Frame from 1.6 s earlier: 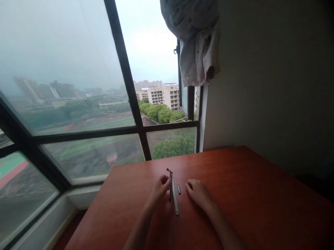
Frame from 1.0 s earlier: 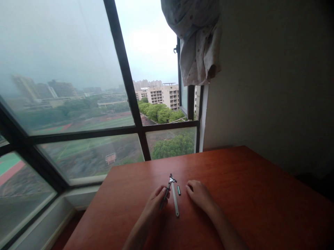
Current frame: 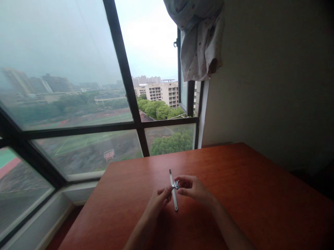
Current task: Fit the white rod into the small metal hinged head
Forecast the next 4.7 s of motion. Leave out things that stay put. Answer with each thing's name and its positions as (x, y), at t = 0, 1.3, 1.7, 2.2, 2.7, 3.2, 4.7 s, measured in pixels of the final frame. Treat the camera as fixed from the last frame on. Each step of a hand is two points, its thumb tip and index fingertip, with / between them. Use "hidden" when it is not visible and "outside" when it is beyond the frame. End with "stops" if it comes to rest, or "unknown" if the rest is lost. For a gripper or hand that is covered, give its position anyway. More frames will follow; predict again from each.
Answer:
metal razor handle: (169, 192) (164, 186) (164, 186) (164, 185) (164, 184) (164, 184) (159, 183)
razor blade cartridge: (177, 185) (215, 181) stops
white rod-shaped brush: (174, 192) (174, 192) (174, 192) (174, 192) (173, 192) (173, 194) (177, 180)
left hand: (172, 185)/(169, 201) (166, 181)/(167, 196) (165, 180)/(168, 194) (166, 181)/(168, 192) (166, 180)/(168, 189) (166, 181)/(168, 190) (160, 180)/(162, 189)
right hand: (177, 193)/(174, 182) (217, 184)/(212, 177) (218, 184)/(213, 180) (190, 180)/(188, 182) (176, 197)/(174, 193) (178, 202)/(172, 193) (179, 183)/(175, 183)

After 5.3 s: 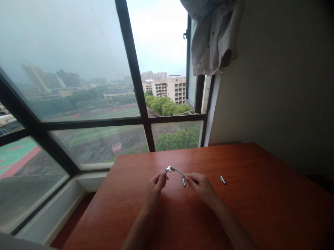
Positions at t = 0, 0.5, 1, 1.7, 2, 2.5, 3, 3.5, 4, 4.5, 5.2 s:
right hand: (186, 178)/(185, 184) (188, 176)/(186, 182) (188, 178)/(185, 183) (189, 176)/(186, 178) (189, 176)/(186, 177) (190, 176)/(187, 176) (190, 176)/(186, 177) (187, 176)/(185, 183) (185, 177)/(185, 188) stops

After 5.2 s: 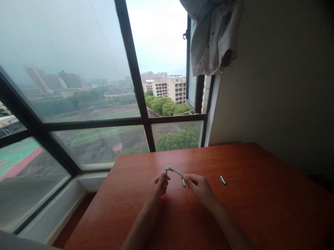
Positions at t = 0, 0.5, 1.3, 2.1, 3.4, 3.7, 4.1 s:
right hand: (185, 177)/(186, 188) (185, 177)/(187, 188) (184, 178)/(181, 186) stops

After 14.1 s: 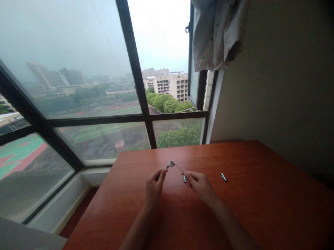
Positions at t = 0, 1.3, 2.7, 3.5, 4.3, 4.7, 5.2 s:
right hand: (186, 174)/(186, 184) (186, 174)/(185, 183) (187, 174)/(184, 174) stops

